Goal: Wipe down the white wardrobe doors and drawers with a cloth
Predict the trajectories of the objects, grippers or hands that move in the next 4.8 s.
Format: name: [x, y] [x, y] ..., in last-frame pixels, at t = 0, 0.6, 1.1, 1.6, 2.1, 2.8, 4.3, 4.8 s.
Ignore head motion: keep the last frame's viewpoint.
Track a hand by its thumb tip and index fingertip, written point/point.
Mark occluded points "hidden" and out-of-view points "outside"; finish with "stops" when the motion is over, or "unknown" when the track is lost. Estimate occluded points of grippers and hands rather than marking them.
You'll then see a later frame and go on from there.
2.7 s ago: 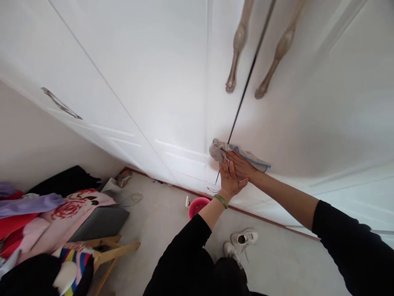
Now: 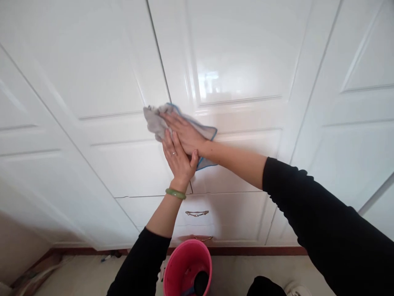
grey cloth with blue trim: [179, 132] [255, 119] [292, 126] [281, 158] [271, 185] [293, 236] [188, 118] [200, 182]
left hand: [196, 146]/[174, 130] [267, 145]/[257, 118] [245, 139]/[250, 118] [221, 135]/[216, 116] [221, 137]/[217, 116] [221, 138]/[217, 115] [173, 149]/[167, 127] [207, 192]/[194, 177]
right hand: [163, 138]/[162, 131] [235, 128]/[232, 112] [289, 119]/[294, 107] unknown

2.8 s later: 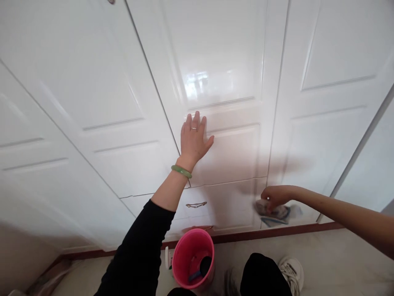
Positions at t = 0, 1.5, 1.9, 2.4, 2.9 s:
grey cloth with blue trim: [275, 212] [180, 121] [196, 176] [183, 125] [199, 178]
left hand: [210, 136]/[205, 117] [169, 148]/[163, 130] [202, 184]/[190, 172] [189, 134]/[180, 114] [206, 187]/[193, 173]
right hand: [265, 211]/[267, 206] [178, 131]/[162, 120] [195, 185]/[184, 181] [175, 134]/[169, 118] [198, 187]/[187, 182]

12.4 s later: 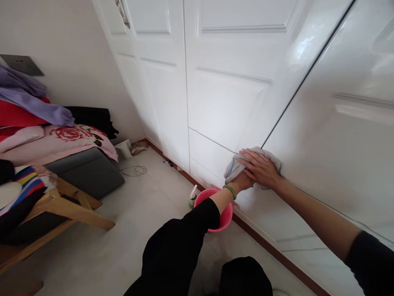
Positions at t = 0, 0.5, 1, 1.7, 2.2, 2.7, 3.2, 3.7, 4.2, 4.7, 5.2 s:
grey cloth with blue trim: [252, 165] [267, 109] [241, 164] [250, 131] [238, 104] [230, 111] [231, 107] [249, 110] [207, 97] [215, 105] [260, 93]
left hand: [255, 176]/[257, 168] [272, 121]/[280, 105] [243, 170]/[251, 163] unknown
right hand: [245, 168]/[236, 159] [249, 116]/[245, 101] [233, 160]/[229, 151] [243, 141]/[256, 122] [225, 108]/[231, 87] [225, 110]/[225, 92] [221, 107]/[225, 88] [238, 113]/[248, 92] [196, 99]/[195, 81] [207, 104]/[207, 86] [241, 101]/[259, 72]

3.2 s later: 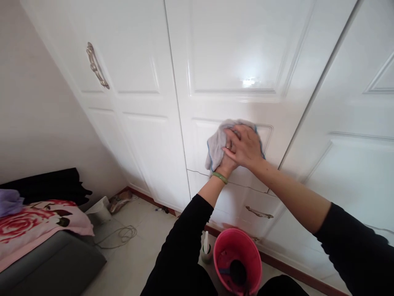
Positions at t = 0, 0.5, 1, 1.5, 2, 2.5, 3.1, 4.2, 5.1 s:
grey cloth with blue trim: [233, 144] [251, 145] [205, 138] [215, 145] [258, 130] [205, 116] [223, 148] [194, 130] [226, 197]
left hand: [244, 148]/[246, 137] [261, 153]/[272, 146] [217, 142]/[215, 132] [228, 143]/[228, 133] [263, 143]/[274, 131] [220, 123]/[219, 112] [238, 147]/[241, 137] [205, 133]/[203, 122] [222, 171]/[229, 164]
right hand: [225, 147]/[225, 131] [245, 150]/[249, 132] [197, 144]/[193, 128] [210, 147]/[207, 131] [245, 140]/[255, 116] [195, 128]/[190, 104] [221, 153]/[216, 136] [189, 141]/[183, 124] [217, 183]/[216, 163]

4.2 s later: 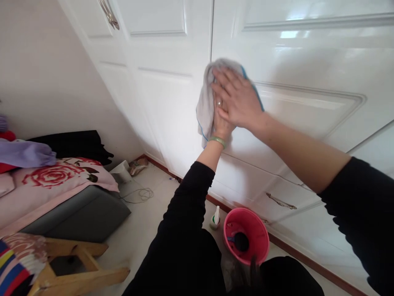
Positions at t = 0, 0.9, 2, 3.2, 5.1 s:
grey cloth with blue trim: [223, 97] [252, 181] [222, 129] [261, 109] [169, 200]
left hand: [236, 104]/[235, 89] [252, 152]/[260, 145] [227, 133]/[220, 118] [285, 109]/[272, 90] [186, 180]/[184, 187]
right hand: [217, 110]/[211, 86] [246, 165]/[249, 142] [219, 121]/[209, 102] [278, 133]/[282, 104] [253, 207]/[244, 197]

